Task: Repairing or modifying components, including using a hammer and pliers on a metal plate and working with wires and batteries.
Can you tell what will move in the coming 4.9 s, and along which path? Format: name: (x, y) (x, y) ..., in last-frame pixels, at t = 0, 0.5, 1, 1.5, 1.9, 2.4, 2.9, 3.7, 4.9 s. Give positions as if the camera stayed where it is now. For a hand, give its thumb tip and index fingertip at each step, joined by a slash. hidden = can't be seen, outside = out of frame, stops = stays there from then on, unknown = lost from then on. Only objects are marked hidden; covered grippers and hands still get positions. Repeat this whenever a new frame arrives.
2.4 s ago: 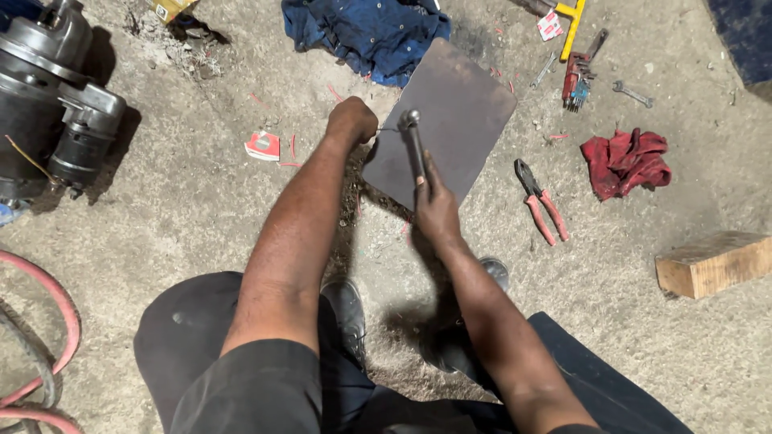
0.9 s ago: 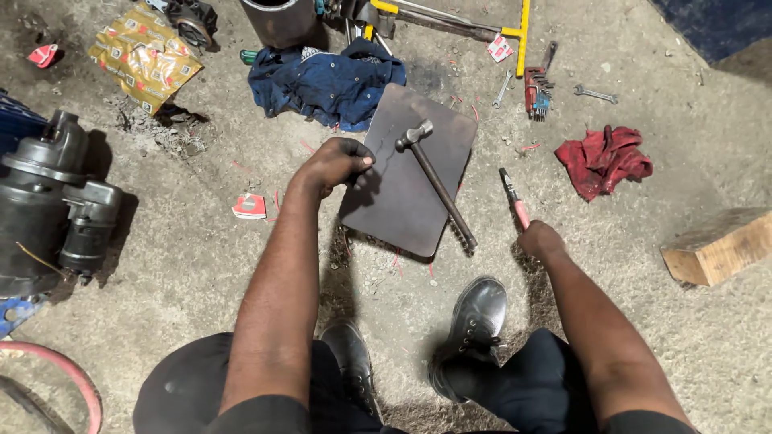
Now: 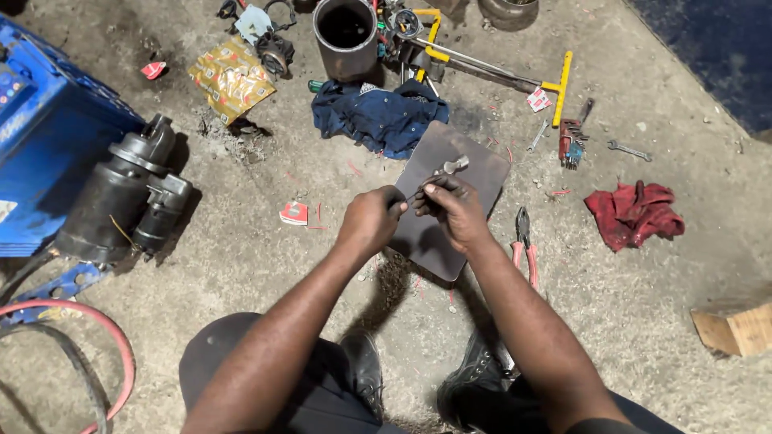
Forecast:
ball-peen hammer: (455, 171) (455, 171) (446, 190) (395, 217) (379, 220) (376, 221) (369, 212) (381, 221) (378, 228)
short thin wire: (409, 199) (413, 202) (398, 202) (397, 213) (394, 215) (395, 210) (391, 206) (396, 212) (400, 218)
left hand: (404, 205)/(402, 202) (391, 210)/(394, 207) (381, 213)/(379, 213) (381, 222)/(378, 220) (379, 215)/(377, 216) (377, 212)/(376, 212) (374, 210)/(374, 206) (378, 217)/(378, 217) (378, 215)/(379, 213)
right hand: (429, 188)/(425, 187) (429, 198)/(427, 199) (461, 213)/(474, 210) (434, 246)/(429, 245) (423, 244)/(423, 239) (432, 245)/(431, 235) (422, 237)/(421, 229) (428, 248)/(424, 241) (424, 251)/(426, 243)

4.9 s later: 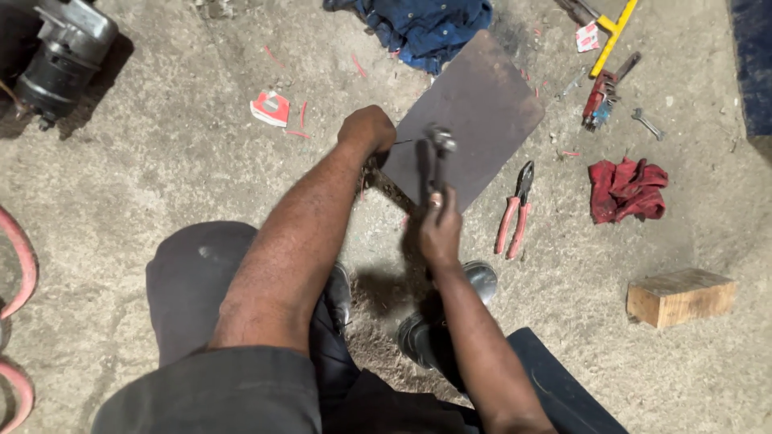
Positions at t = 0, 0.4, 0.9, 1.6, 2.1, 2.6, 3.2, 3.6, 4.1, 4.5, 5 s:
ball-peen hammer: (440, 176) (450, 167) (454, 164) (446, 153) (467, 152) (431, 152) (442, 163) (426, 172) (430, 166) (460, 159) (457, 143)
short thin wire: (405, 142) (411, 138) (419, 125) (410, 124) (416, 121) (413, 116) (412, 126) (398, 142) (399, 137) (418, 121) (419, 117)
left hand: (382, 132)/(381, 129) (379, 128)/(378, 125) (389, 119)/(389, 118) (385, 108)/(383, 105) (383, 112)/(382, 108) (390, 110)/(390, 114) (385, 123)/(384, 117) (381, 131)/(385, 141) (383, 126)/(383, 131) (388, 118)/(385, 114) (390, 117)/(386, 112)
right hand: (435, 192)/(435, 181) (444, 186)/(437, 181) (448, 184)/(442, 179) (445, 173)/(442, 163) (454, 178)/(452, 169) (442, 168)/(443, 155) (441, 183)/(439, 171) (435, 187)/(437, 174) (438, 185)/(437, 172) (452, 181)/(450, 167) (449, 170)/(452, 155)

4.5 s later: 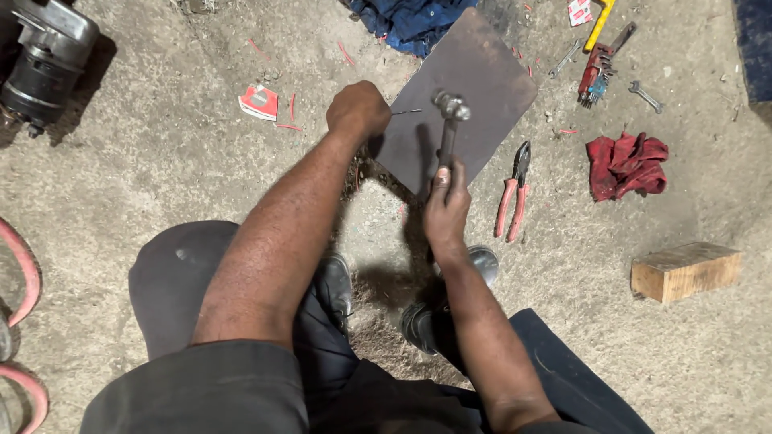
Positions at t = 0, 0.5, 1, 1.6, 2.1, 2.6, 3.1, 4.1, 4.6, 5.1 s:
ball-peen hammer: (448, 147) (444, 132) (438, 133) (427, 141) (432, 137) (430, 141) (452, 146) (452, 136) (446, 137) (456, 146)
short thin wire: (404, 112) (405, 107) (399, 114) (388, 108) (394, 108) (394, 100) (395, 112) (401, 101) (407, 105) (406, 108)
left hand: (373, 111)/(370, 108) (375, 110)/(371, 105) (373, 108)/(370, 104) (366, 120)/(362, 111) (363, 119)/(373, 108) (365, 115)/(368, 105) (371, 119)/(370, 114) (368, 110)/(382, 99) stops
right hand: (441, 170)/(439, 156) (437, 159)/(440, 144) (432, 159)/(438, 144) (428, 163)/(429, 149) (431, 154)/(434, 140) (431, 160)/(438, 146) (448, 163)/(446, 151) (450, 156)/(446, 144) (447, 160)/(445, 145) (449, 165)/(445, 152)

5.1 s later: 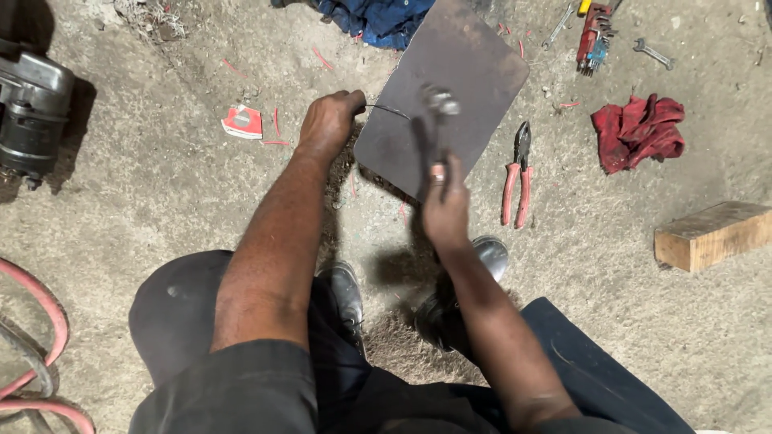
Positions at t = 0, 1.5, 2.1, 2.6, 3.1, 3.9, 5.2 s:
ball-peen hammer: (440, 141) (426, 130) (435, 138) (515, 111) stops
red-handled pliers: (517, 171) (517, 171) (517, 171) (509, 167) (517, 139) (508, 95) (407, 197)
short thin wire: (385, 108) (385, 111) (380, 109) (370, 75) (369, 79) (360, 146) (381, 165)
left hand: (349, 118)/(361, 104) (346, 120)/(362, 103) (348, 114)/(353, 102) (356, 86)/(353, 84) (350, 98)/(349, 95) (336, 163)/(337, 159) (364, 171)/(361, 165)
right hand: (434, 164)/(430, 150) (429, 157)/(436, 137) (440, 152)/(448, 135) (484, 193)/(514, 183) (496, 177)/(498, 164) (478, 135)/(512, 116) (399, 241)/(425, 210)

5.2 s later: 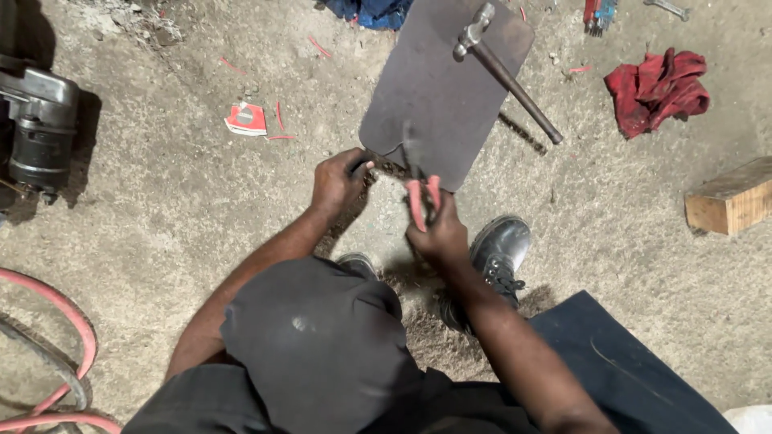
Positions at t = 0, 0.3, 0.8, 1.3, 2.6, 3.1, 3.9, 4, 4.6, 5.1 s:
red-handled pliers: (417, 181) (415, 173) (414, 179) (435, 178) (437, 183) (438, 184) (439, 176) (444, 175) (456, 149) (467, 131)
short thin wire: (388, 152) (386, 150) (385, 148) (394, 144) (400, 138) (400, 140) (398, 123) (396, 121) (391, 107) (388, 99)
left hand: (372, 159)/(368, 154) (371, 159)/(365, 157) (367, 158)/(361, 156) (369, 153)/(363, 151) (380, 153)/(379, 145) (376, 154)/(381, 146) (387, 144)/(392, 134) (387, 142)/(391, 131) (377, 130)/(380, 125) (372, 110)/(366, 110)
right hand: (413, 227)/(436, 194) (417, 217)/(444, 184) (411, 223)/(437, 188) (426, 226)/(443, 190) (449, 229)/(448, 196) (446, 235)/(437, 222) (449, 229)/(443, 183) (451, 226)/(445, 183) (459, 199)/(460, 167) (464, 173)/(482, 141)

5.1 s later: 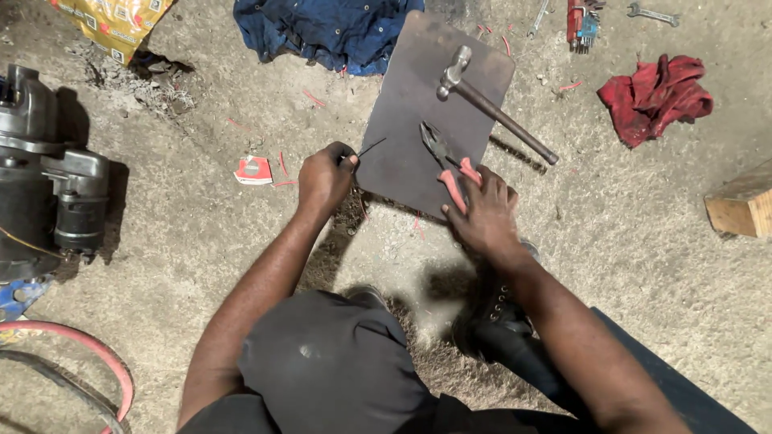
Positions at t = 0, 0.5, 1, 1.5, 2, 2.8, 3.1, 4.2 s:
ball-peen hammer: (495, 112) (482, 102) (402, 172) (415, 166) (399, 167) stops
right hand: (453, 207)/(468, 174) (488, 118)/(501, 112) (416, 188)/(411, 182) (419, 183)/(415, 174) (412, 186)/(415, 166) (409, 186)/(417, 166) (403, 182)/(409, 160) (408, 182)/(416, 162)

